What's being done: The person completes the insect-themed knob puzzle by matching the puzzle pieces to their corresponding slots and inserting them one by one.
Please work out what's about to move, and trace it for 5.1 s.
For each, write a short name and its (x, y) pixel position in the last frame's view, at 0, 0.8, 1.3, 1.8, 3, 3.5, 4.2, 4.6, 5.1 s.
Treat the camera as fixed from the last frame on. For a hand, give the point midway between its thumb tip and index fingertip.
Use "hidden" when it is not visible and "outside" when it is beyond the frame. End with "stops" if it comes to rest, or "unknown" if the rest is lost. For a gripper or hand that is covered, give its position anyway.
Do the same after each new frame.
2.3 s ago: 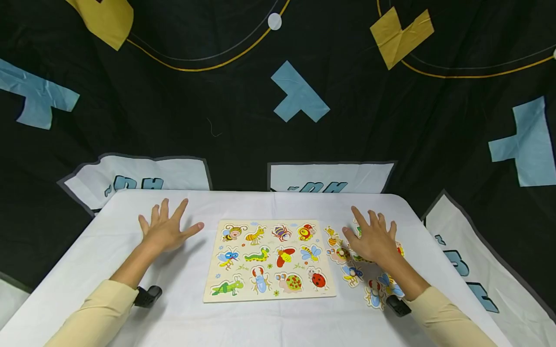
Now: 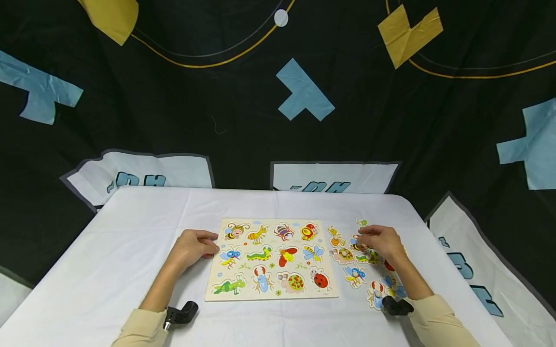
bee puzzle piece: (359, 243) (358, 243) (359, 243) (359, 243) (342, 232) (328, 229) (304, 225) (290, 223) (276, 223)
right hand: (351, 235) (351, 241) (350, 242) (351, 242) (335, 230) (321, 226) (297, 223) (284, 222) (271, 221)

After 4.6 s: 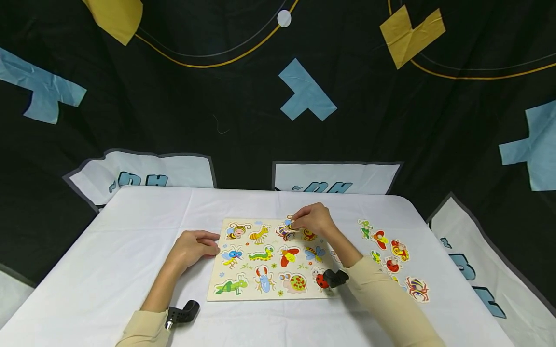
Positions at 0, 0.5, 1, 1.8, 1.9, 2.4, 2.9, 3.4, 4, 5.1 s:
bee puzzle piece: (292, 224) (278, 223) (264, 224) (251, 223) (248, 224) (238, 228) stops
right hand: (286, 222) (273, 221) (260, 222) (245, 221) (243, 221) (234, 226) (230, 229) (228, 230) (228, 230) (243, 227)

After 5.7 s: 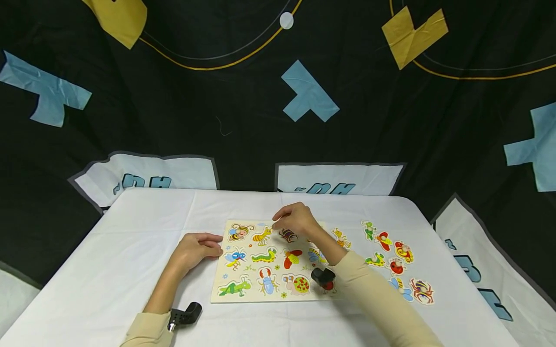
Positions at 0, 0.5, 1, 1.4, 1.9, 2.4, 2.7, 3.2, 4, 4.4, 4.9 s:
right hand: (267, 223) (285, 222) (303, 221) (315, 222) (325, 225) (329, 230) (330, 233) (330, 238) stops

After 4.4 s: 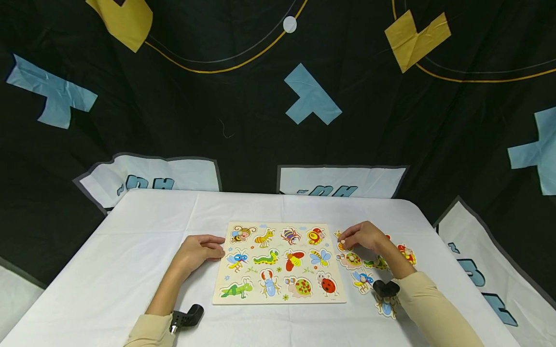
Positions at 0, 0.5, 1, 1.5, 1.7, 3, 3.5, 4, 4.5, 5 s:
orange ant puzzle piece: (342, 241) (342, 241) (341, 240) (336, 239) (332, 238) (299, 234) (286, 233) (274, 233) (264, 235) (262, 237)
right hand: (333, 242) (333, 242) (332, 240) (327, 236) (323, 235) (291, 232) (278, 230) (266, 230) (258, 233) (255, 234)

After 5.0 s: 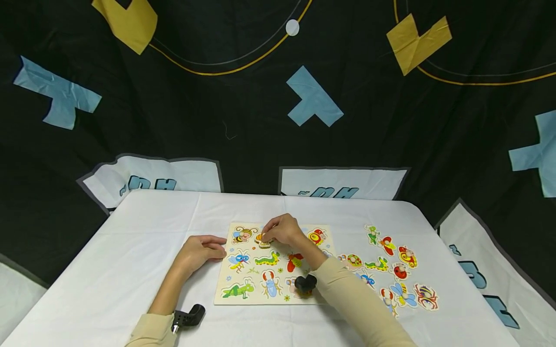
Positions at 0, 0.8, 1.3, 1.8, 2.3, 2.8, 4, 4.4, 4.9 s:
right hand: (257, 235) (257, 237) (257, 237) (257, 238) (263, 234) (277, 231) (322, 235) (337, 236) (356, 241)

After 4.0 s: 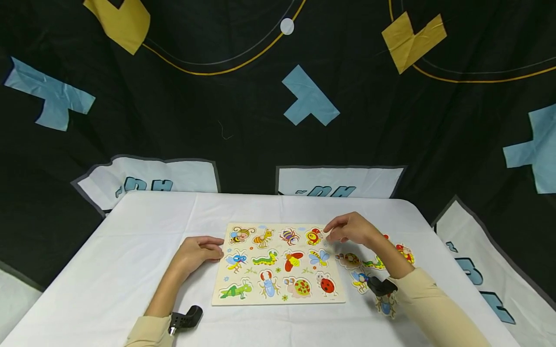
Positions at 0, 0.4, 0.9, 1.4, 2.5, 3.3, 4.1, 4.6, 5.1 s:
right hand: (319, 234) (334, 235) (353, 240) (374, 247) (407, 276) (414, 290) (414, 290) (414, 291) (415, 285)

